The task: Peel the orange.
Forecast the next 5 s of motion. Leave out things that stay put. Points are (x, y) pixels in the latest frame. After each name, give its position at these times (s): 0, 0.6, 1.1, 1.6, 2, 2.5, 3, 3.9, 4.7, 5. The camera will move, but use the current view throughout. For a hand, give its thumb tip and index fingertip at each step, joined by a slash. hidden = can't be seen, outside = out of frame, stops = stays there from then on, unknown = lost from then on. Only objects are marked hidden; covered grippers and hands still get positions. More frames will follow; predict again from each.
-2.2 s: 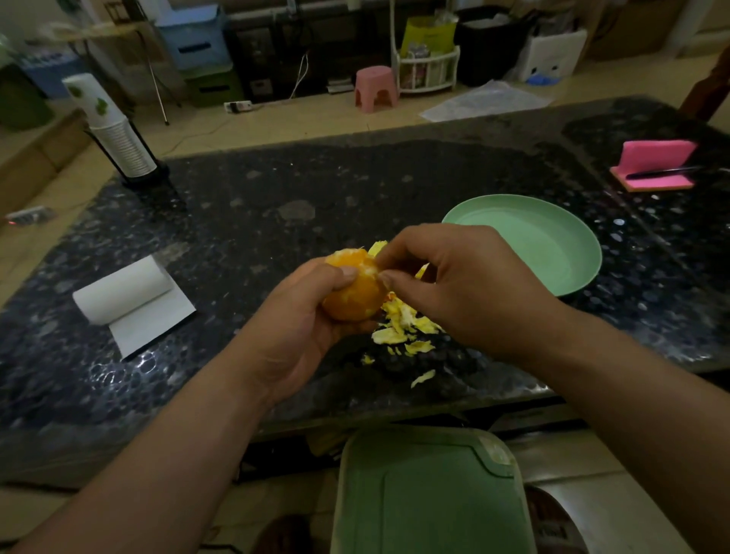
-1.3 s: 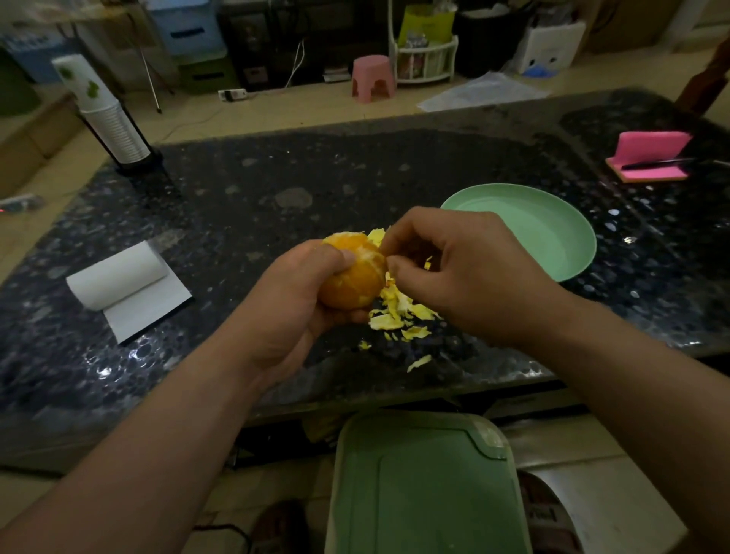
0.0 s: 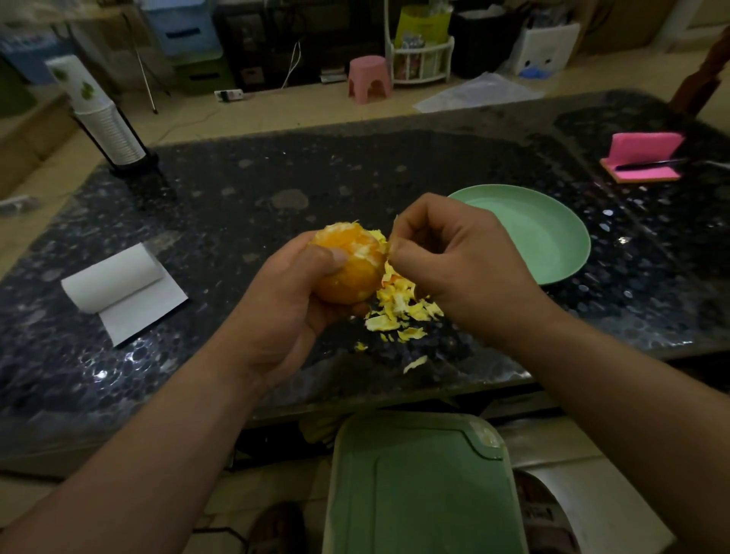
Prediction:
left hand: (336, 260)/(355, 244) (345, 263)/(348, 240) (363, 273)/(356, 236) (345, 255)/(355, 246) (336, 236)/(352, 237) (337, 245)/(351, 245) (336, 252)/(345, 253) (337, 250)/(344, 250) stops
right hand: (397, 252)/(399, 256) (385, 251)/(386, 260) (391, 266)/(389, 274) (396, 259)/(393, 267) (390, 247)/(386, 259) (392, 260)/(385, 259) (371, 264)/(368, 261) (377, 263)/(382, 269) (370, 271)/(379, 280) (374, 269)/(386, 275)

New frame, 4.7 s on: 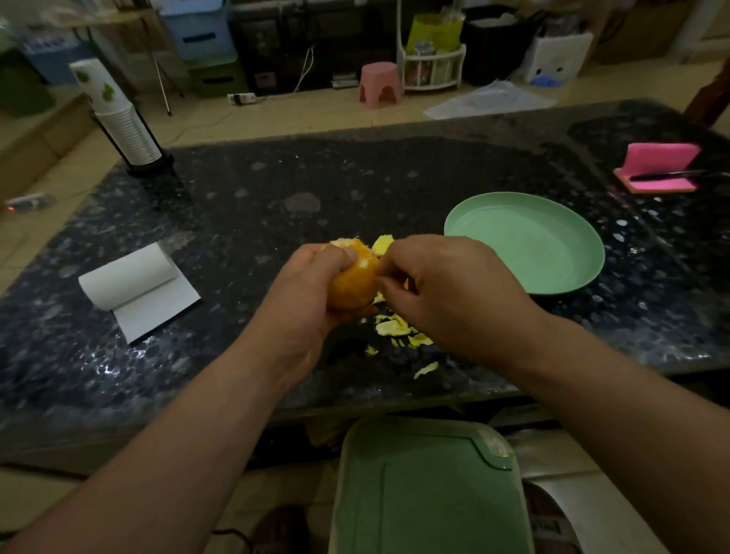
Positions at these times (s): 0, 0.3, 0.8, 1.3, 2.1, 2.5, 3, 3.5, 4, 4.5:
orange: (349, 274) (352, 273) (339, 265) (342, 273) (348, 260) (338, 267) (349, 279) (352, 289) (350, 289) (354, 298)
left hand: (350, 255)/(354, 254) (356, 253)/(359, 254) (326, 236)/(350, 238) (340, 261)/(361, 244) (347, 259)/(361, 225) (329, 242)/(366, 232) (346, 267)/(364, 239) (362, 282)/(369, 246) (356, 282)/(367, 247) (370, 301)/(379, 258)
right hand: (385, 277)/(394, 286) (389, 274)/(402, 281) (400, 255)/(396, 257) (385, 260)/(381, 257) (387, 262)/(386, 248) (382, 266)/(379, 248) (390, 266)/(386, 263) (388, 271)/(392, 278) (395, 276)/(386, 271) (390, 290)/(399, 276)

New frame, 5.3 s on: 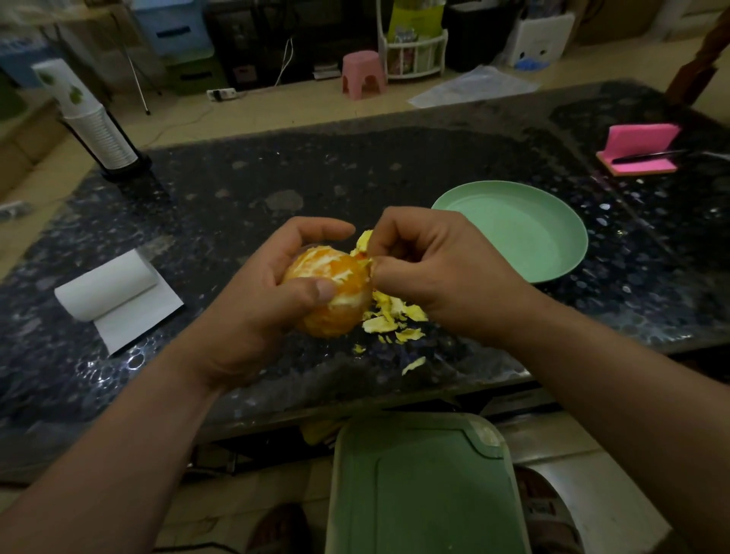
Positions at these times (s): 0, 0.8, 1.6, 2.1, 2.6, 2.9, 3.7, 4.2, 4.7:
orange: (327, 291) (304, 270) (321, 273) (333, 290) (331, 285) (330, 283) (327, 284) (326, 275) (328, 273)
left hand: (326, 291)/(348, 235) (290, 257)/(334, 227) (307, 249)/(333, 244) (332, 266)/(345, 267) (324, 266)/(347, 261) (323, 265)/(342, 259) (332, 274)/(340, 258) (322, 265)/(333, 244) (344, 276)/(338, 236)
right hand: (374, 277)/(380, 279) (397, 245)/(398, 248) (367, 258)/(366, 253) (368, 278)/(377, 281) (374, 267)/(377, 270) (366, 273)/(363, 264) (365, 273)/(373, 275) (364, 271)/(368, 267) (369, 274)/(380, 281)

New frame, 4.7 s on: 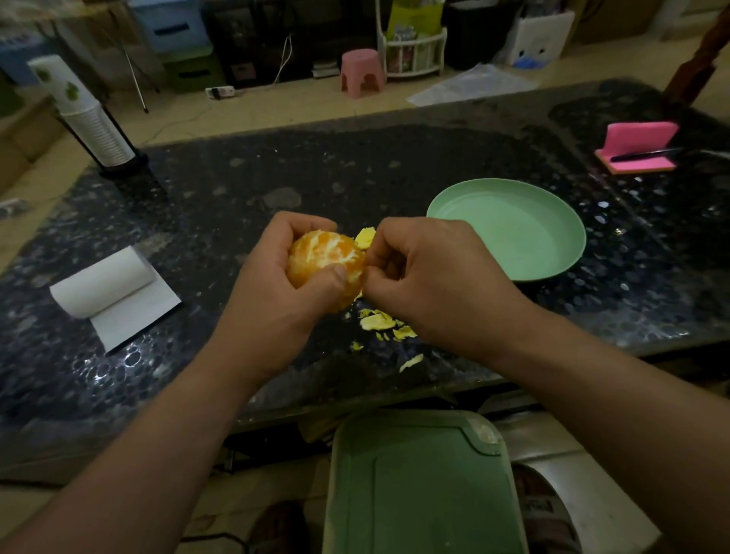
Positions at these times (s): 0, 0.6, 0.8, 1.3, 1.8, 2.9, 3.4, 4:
orange: (325, 270) (317, 262) (320, 261) (330, 260) (336, 264) (367, 273) (336, 259) (337, 265)
left hand: (341, 273)/(335, 233) (305, 250)/(326, 229) (308, 246)/(325, 230) (333, 240)/(337, 238) (331, 233)/(346, 237) (378, 231)/(389, 255) (316, 227)/(362, 253) (320, 235)/(352, 254)
right hand: (367, 272)/(378, 278) (386, 251)/(376, 253) (365, 260)/(363, 248) (371, 253)/(379, 259) (380, 254)/(386, 257) (404, 259)/(410, 262) (401, 261)/(405, 268) (386, 270)/(410, 283)

